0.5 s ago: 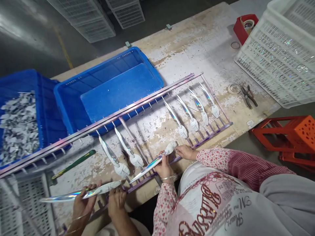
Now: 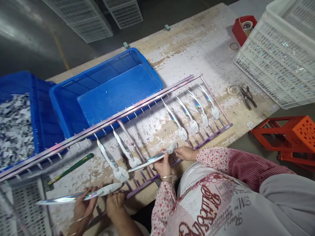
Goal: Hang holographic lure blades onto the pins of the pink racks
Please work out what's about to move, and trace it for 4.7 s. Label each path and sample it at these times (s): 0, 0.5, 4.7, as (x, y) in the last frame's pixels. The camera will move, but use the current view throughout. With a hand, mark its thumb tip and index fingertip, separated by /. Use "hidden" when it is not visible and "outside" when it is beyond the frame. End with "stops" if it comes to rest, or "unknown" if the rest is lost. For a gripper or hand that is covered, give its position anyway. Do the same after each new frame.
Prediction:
holographic lure blade: (154, 159) (164, 135) (163, 129)
left hand: (93, 184)/(92, 191) (168, 135)/(169, 136) (279, 99)/(256, 86)
right hand: (177, 156)/(177, 155) (156, 107)/(153, 104) (270, 72)/(263, 80)

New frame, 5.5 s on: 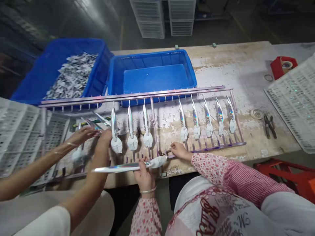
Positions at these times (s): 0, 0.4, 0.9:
holographic lure blade: (132, 167) (142, 158) (150, 153)
left hand: (140, 162)/(140, 160) (155, 149)/(148, 149) (149, 143)/(148, 144)

